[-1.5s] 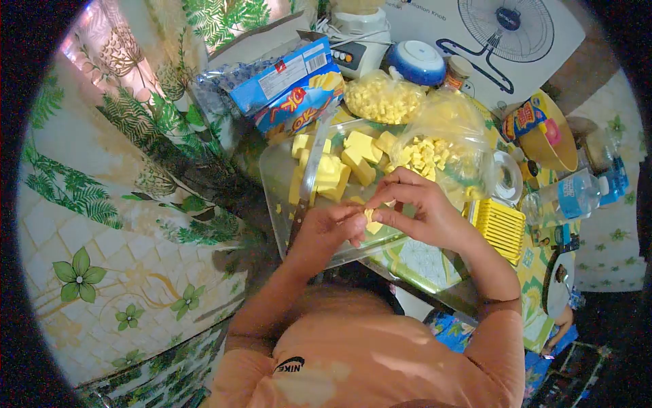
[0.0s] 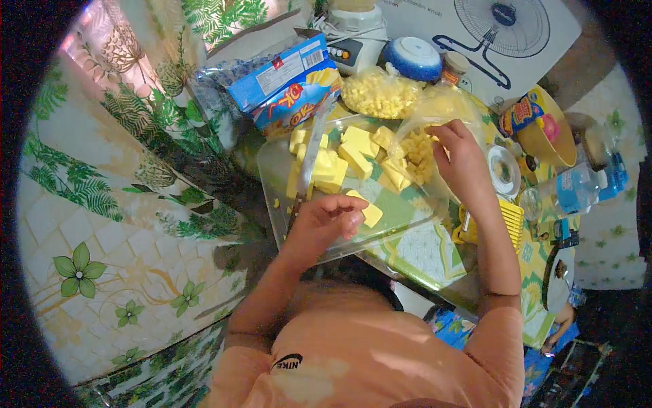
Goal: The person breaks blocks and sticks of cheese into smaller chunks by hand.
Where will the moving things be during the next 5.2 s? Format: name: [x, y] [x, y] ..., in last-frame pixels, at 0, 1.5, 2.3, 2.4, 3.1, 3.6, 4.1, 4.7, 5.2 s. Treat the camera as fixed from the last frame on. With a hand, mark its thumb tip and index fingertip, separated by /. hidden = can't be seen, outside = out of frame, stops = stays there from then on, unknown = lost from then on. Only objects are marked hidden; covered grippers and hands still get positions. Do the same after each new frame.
small yellow cheese piece: hidden [350, 202] [360, 205] [361, 208] [365, 211] [356, 200] [351, 207] [350, 199] [364, 200]
left hand: [357, 218]/[363, 207] [343, 206]/[352, 196] [353, 210]/[359, 208] [357, 214]/[362, 213] [359, 220]/[360, 230] [354, 209]/[362, 216] [348, 217]/[350, 212] [346, 211]/[351, 202] [356, 214]/[355, 199]
right hand: [440, 149]/[433, 131] [376, 205]/[375, 195] [368, 216]/[363, 197] [369, 220]/[361, 202] [370, 222]/[362, 206] [376, 202]/[368, 190] [428, 155]/[420, 136] [379, 207]/[370, 191] [373, 210]/[364, 191]

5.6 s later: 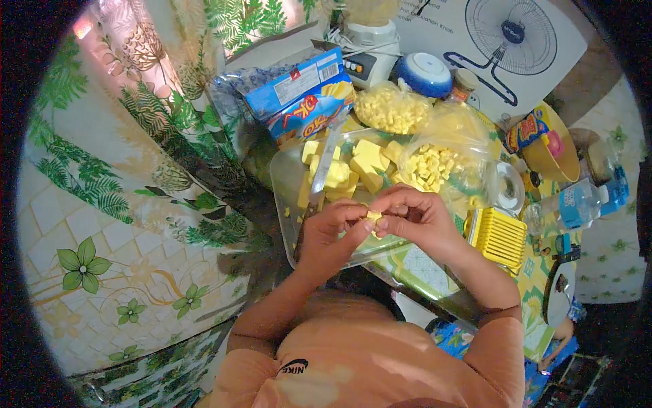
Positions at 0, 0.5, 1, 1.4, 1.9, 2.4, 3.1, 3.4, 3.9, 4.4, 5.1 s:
small yellow cheese piece: [373, 216] [365, 217] [367, 221] [369, 224] [371, 219] [351, 212] [341, 207] [339, 204] hidden hidden hidden
rectangular yellow cheese slab: [376, 226] [376, 226] [376, 226] [376, 226] [376, 226] [373, 218] [374, 204] [378, 198] [375, 199] [368, 205] [367, 209]
left hand: [369, 229]/[371, 218] [358, 223]/[367, 222] [354, 226]/[367, 227] [364, 228]/[372, 228] [369, 223]/[375, 228] [349, 215]/[358, 218] [344, 215]/[346, 214] [337, 210]/[346, 201] [353, 214]/[357, 198] [364, 224]/[364, 201] [363, 239]/[358, 203]
right hand: [383, 225]/[375, 210] [392, 218]/[379, 205] [446, 173]/[440, 161] [388, 233]/[383, 212] [386, 230]/[378, 213] [374, 233]/[368, 203] [385, 196]/[368, 184] [384, 199]/[372, 180] [379, 204]/[374, 173] [379, 223]/[370, 174] [376, 229]/[368, 179]

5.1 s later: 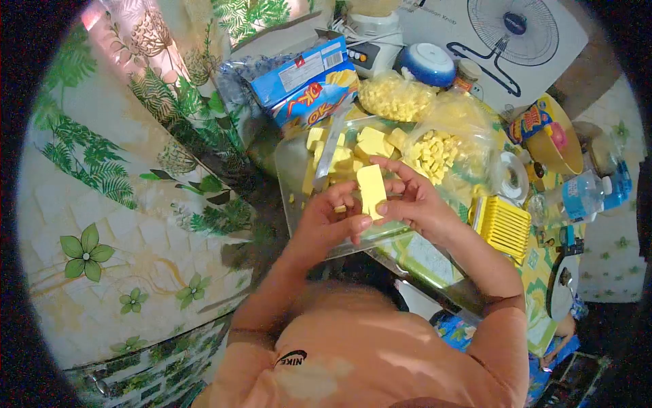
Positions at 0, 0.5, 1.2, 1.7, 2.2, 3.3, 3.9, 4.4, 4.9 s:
rectangular yellow cheese slab: [372, 192] [367, 202] [370, 196] [369, 199] [376, 212] [371, 196] [373, 192] [347, 194] [351, 187]
left hand: [367, 221]/[363, 186] [364, 205]/[365, 194] [362, 204]/[367, 191] [355, 199]/[355, 185] [363, 215]/[361, 207] [358, 200]/[359, 203] [358, 208]/[368, 200] [344, 203]/[345, 199] [349, 195]/[349, 184]
right hand: [381, 211]/[372, 162] [381, 221]/[366, 171] [381, 209]/[367, 165] [377, 208]/[369, 170] [378, 205]/[365, 189] [381, 198]/[374, 172] [382, 194]/[379, 166] [379, 224]/[379, 192] [384, 210]/[379, 179]

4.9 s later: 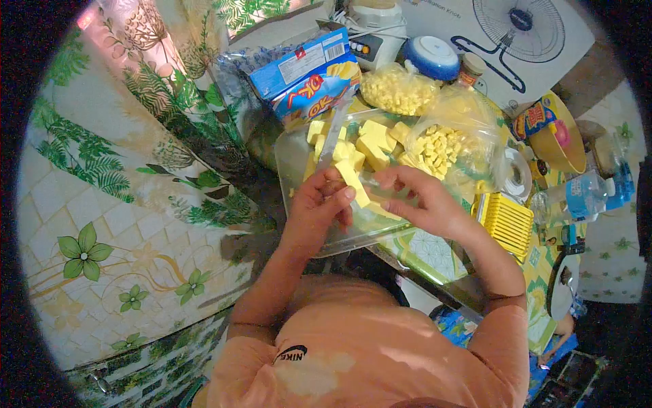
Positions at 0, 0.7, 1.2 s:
rectangular yellow cheese slab: [352, 183] [372, 186] [369, 189]
left hand: [351, 191]/[351, 179] [362, 202]/[356, 188] [365, 202]/[359, 190]

